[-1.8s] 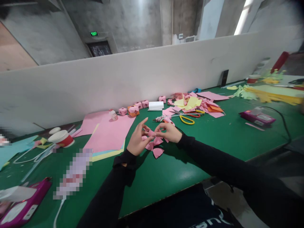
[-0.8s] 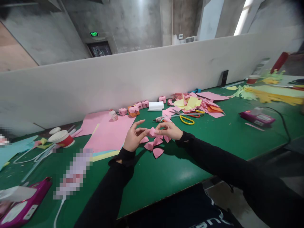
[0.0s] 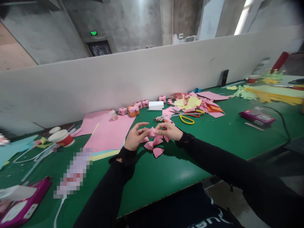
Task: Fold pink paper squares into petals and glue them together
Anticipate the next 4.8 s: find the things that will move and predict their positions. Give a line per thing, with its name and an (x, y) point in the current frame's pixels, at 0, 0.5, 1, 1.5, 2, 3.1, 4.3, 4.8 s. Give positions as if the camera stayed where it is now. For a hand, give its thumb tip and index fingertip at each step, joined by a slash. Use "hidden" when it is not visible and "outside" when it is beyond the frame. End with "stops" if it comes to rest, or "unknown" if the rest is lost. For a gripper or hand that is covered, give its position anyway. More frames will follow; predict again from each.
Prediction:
folded pink paper petal: (152, 132) (150, 135) (150, 138) stops
folded pink paper petal: hidden hidden (158, 134) (157, 125) (156, 125) (153, 129) (152, 131) (154, 127)
left hand: (150, 130)/(147, 124) (142, 128)/(143, 122) (145, 129)/(144, 123) (146, 126)/(141, 121) (150, 127)/(147, 123) (150, 128)/(147, 123) (148, 127)/(148, 125) (151, 129)/(147, 122)
right hand: (153, 132)/(155, 134) (153, 134)/(153, 135) (159, 132)/(158, 129) (159, 123)/(158, 123) (161, 123)/(159, 117) (155, 128)/(152, 124) (155, 131)/(151, 129) (155, 129)/(151, 123)

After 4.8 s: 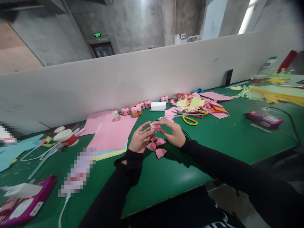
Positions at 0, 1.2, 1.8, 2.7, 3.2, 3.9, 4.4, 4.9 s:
left hand: (154, 130)/(150, 122) (152, 127)/(150, 122) (154, 129)/(151, 122) (155, 131)/(149, 121) (155, 131)/(151, 121) (153, 129)/(147, 121) (157, 132)/(150, 122) (158, 136)/(149, 118)
right hand: (159, 129)/(154, 124) (157, 131)/(154, 125) (156, 131)/(153, 125) (158, 126)/(158, 128) (161, 123)/(158, 129) (156, 129)/(155, 124) (158, 130)/(154, 123) (156, 132)/(158, 132)

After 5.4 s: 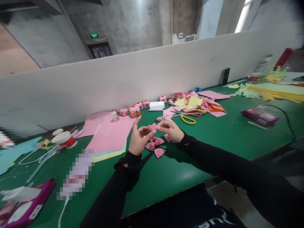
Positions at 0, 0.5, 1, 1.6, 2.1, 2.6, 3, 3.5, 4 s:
folded pink paper petal: (151, 127) (148, 127) (151, 129) (153, 134) (152, 130) (148, 128) (153, 134) stops
folded pink paper petal: (154, 127) (151, 126) (154, 128) (156, 134) (155, 129) (151, 128) (156, 134) stops
left hand: (155, 133)/(142, 116) (151, 130)/(137, 116) (155, 133)/(142, 116) (156, 136)/(146, 116) (156, 134)/(145, 117) (153, 132)/(144, 118) (157, 137)/(150, 120) (158, 139)/(150, 120) (157, 136)/(149, 120)
right hand: (156, 128)/(157, 130) (153, 130)/(154, 129) (156, 130)/(152, 125) (154, 135)/(156, 133) (156, 131)/(157, 133) (156, 128)/(154, 123) (153, 133)/(155, 131) (153, 135)/(157, 135) (154, 130)/(156, 133)

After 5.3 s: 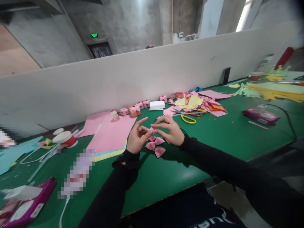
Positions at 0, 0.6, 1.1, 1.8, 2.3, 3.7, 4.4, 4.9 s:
folded pink paper petal: (152, 131) (151, 131) (154, 131) (152, 131) (153, 131) (155, 134) (149, 128) (145, 126)
folded pink paper petal: (154, 131) (154, 131) (156, 131) (155, 132) (155, 131) (157, 134) (152, 128) (146, 128)
left hand: (154, 132)/(147, 118) (154, 133)/(148, 117) (155, 133)/(148, 119) (155, 132)/(149, 120) (154, 131)/(150, 122) (157, 135)/(154, 127) (151, 131)/(147, 125) (146, 128)/(146, 123)
right hand: (155, 131)/(151, 126) (155, 131)/(152, 129) (155, 130)/(154, 131) (155, 130)/(156, 132) (157, 124)/(155, 132) (155, 129)/(160, 134) (158, 127)/(155, 124) unknown

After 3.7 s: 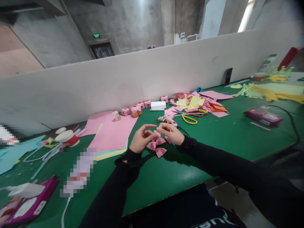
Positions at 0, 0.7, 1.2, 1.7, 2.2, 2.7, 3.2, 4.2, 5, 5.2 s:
folded pink paper petal: (153, 138) (153, 138) (153, 138) (153, 138) (153, 138) (150, 127) (147, 130) (151, 132) (151, 135) (152, 132)
folded pink paper petal: (156, 134) (150, 127) (146, 126) (145, 126) (139, 133) (146, 129) (144, 131) (148, 132) (147, 135) (149, 133)
folded pink paper petal: (158, 134) (153, 128) (147, 127) (147, 126) (141, 133) (148, 129) (146, 132) (149, 134) stops
left hand: (158, 135)/(155, 127) (152, 131)/(148, 124) (147, 128)/(147, 123) (146, 129)/(148, 123) (141, 133)/(142, 129) (145, 128)/(145, 125) (147, 131)/(144, 127) (152, 134)/(149, 127) (153, 137)/(153, 128) (156, 136)/(152, 126)
right hand: (156, 129)/(161, 134) (159, 127)/(157, 124) unknown

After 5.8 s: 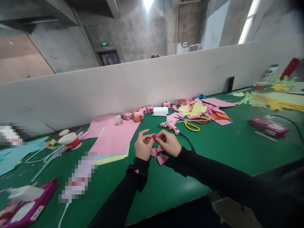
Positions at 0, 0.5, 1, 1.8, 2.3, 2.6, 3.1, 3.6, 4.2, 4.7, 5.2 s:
left hand: (153, 138)/(149, 131) (155, 141)/(151, 132) (154, 139)/(149, 132) (150, 139)/(147, 133) (147, 138)/(146, 136) (150, 136)/(147, 134) (148, 135)/(145, 134) (150, 135)/(149, 133) stops
right hand: (155, 137)/(156, 138) (156, 138)/(152, 138) (156, 136)/(155, 138) (166, 122)/(169, 127) (169, 130)/(175, 126) (168, 129)/(175, 125) (167, 130)/(176, 125) (152, 136)/(154, 136) (159, 133)/(157, 133) (158, 137)/(154, 139) (160, 127)/(156, 128)

